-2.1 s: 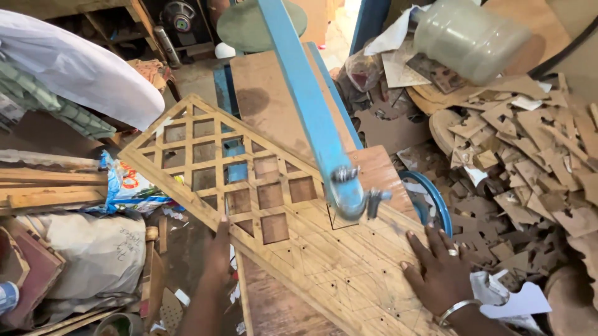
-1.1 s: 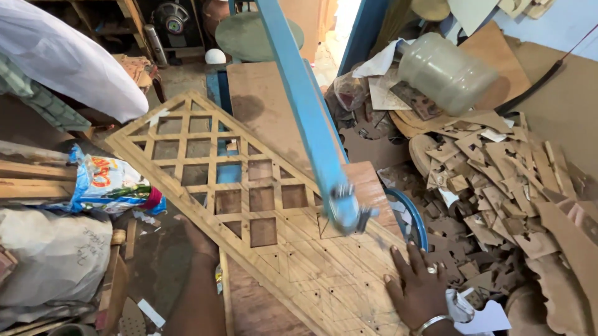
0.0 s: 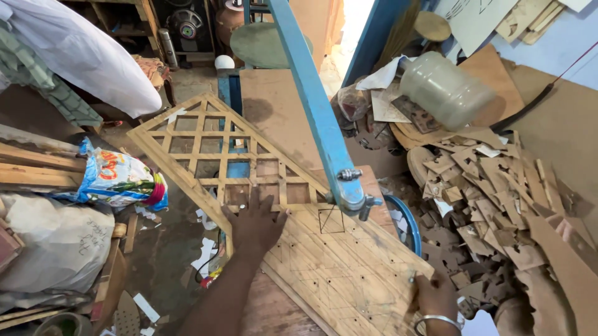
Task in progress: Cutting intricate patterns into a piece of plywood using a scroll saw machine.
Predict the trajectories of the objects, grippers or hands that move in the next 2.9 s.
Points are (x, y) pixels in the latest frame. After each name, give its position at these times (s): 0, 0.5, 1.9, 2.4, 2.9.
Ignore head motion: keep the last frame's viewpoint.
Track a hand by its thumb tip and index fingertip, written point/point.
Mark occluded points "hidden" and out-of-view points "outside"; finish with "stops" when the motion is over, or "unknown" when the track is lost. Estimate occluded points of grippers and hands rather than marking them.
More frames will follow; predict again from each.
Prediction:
wooden lattice panel: (285, 217) (291, 214) (291, 201) (291, 201) (287, 209)
right hand: (417, 272)/(427, 273) (427, 269)/(428, 287) unknown

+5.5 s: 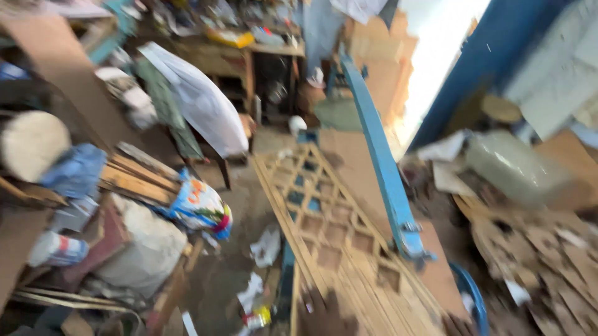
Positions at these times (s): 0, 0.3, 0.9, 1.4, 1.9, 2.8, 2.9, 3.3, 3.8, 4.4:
wooden lattice panel: (348, 257) (347, 239) (346, 238) (346, 235) (364, 236) (365, 246) (366, 247) (369, 251) (381, 246) (381, 244)
left hand: (354, 309)/(329, 286) (335, 268)/(314, 240) (332, 263)/(315, 233) (331, 262)/(316, 232) (337, 249)/(334, 222) (290, 208)/(284, 220) (287, 202)/(289, 212) (289, 218)/(267, 211) (301, 302)/(279, 277) (304, 293)/(279, 267)
right hand: outside/(439, 315) outside/(413, 327) (363, 290)/(362, 272) (381, 304)/(373, 280) (362, 314)/(385, 284) (405, 255)/(409, 237) (404, 256)/(407, 238) (401, 256)/(403, 236) (402, 261)/(404, 234) (395, 249)/(402, 229)

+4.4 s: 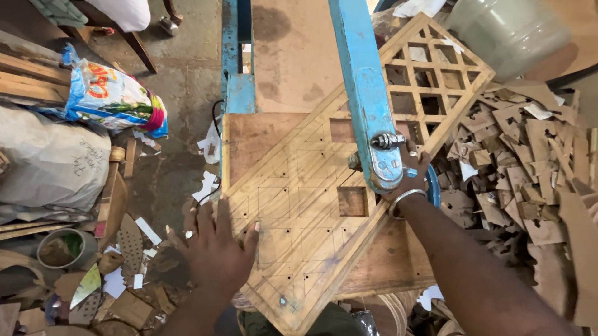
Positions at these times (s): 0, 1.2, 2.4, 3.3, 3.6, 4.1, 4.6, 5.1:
wooden lattice panel: (350, 168) (355, 147) (350, 148) (353, 147) (352, 147) stops
left hand: (254, 229)/(222, 202) (260, 221)/(240, 192) (260, 222)/(237, 194) (262, 219)/(239, 193) (263, 219)/(240, 192) (263, 218)/(240, 192) (263, 216)/(240, 191) (261, 213)/(239, 187)
right hand: (365, 168)/(375, 143) (440, 208)/(445, 204) (359, 146)/(363, 128) (361, 145)/(376, 148) (364, 148)/(370, 137) (360, 144)/(362, 121) (361, 143)/(364, 122) (367, 148)/(372, 141)

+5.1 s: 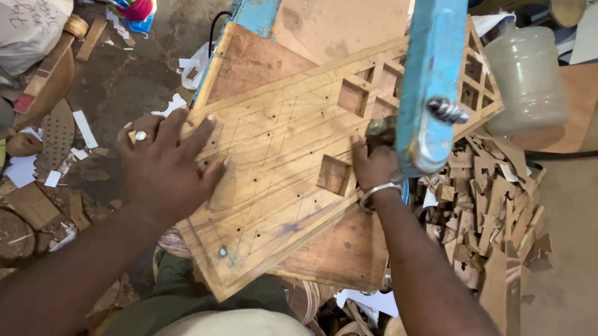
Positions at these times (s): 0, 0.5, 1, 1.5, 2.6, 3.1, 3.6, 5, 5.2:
left hand: (221, 165)/(209, 123) (221, 170)/(209, 127) (223, 168)/(210, 125) (227, 162)/(213, 120) (227, 158)/(214, 115) (227, 157)/(212, 114) (229, 154)/(215, 112) stops
right hand: (360, 150)/(368, 146) (360, 144)/(377, 127) (363, 144)/(379, 126) (362, 144)/(379, 126) (364, 141)/(381, 125) (363, 143)/(380, 124) (365, 141)/(384, 121) (362, 143)/(378, 127) (360, 143)/(379, 128)

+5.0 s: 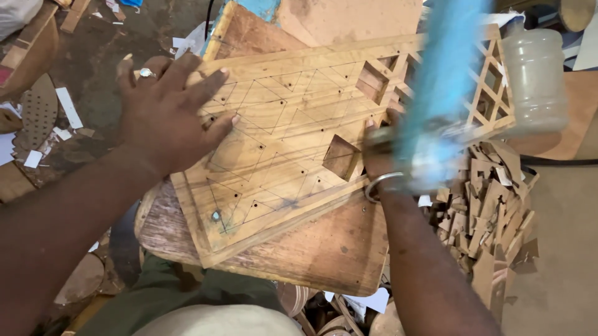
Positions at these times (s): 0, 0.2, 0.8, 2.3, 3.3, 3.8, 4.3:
wooden lattice panel: (357, 121) (356, 122) (354, 119) (357, 110) (348, 128) (357, 137) (375, 178)
left hand: (229, 121)/(218, 74) (229, 120)/(220, 72) (227, 116)/(219, 69) (223, 117)/(213, 70) (203, 152)/(190, 103) (244, 157)/(249, 112) (283, 92)/(270, 31)
right hand: (367, 129)/(386, 113) (365, 129)/(386, 114) (365, 129)/(386, 117) (367, 118)/(390, 99) (353, 134)/(371, 129) (363, 149)/(377, 151) (354, 205)/(387, 192)

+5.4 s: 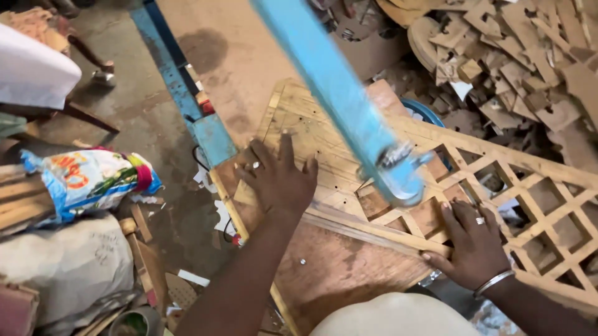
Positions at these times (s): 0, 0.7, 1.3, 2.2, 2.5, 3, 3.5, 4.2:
right hand: (426, 254)/(448, 204) (423, 250)/(446, 211) (427, 246)/(444, 200) (426, 246)/(448, 204) (425, 244)/(446, 202) (425, 243)/(444, 198) (424, 242)/(442, 195) (420, 243)/(440, 199)

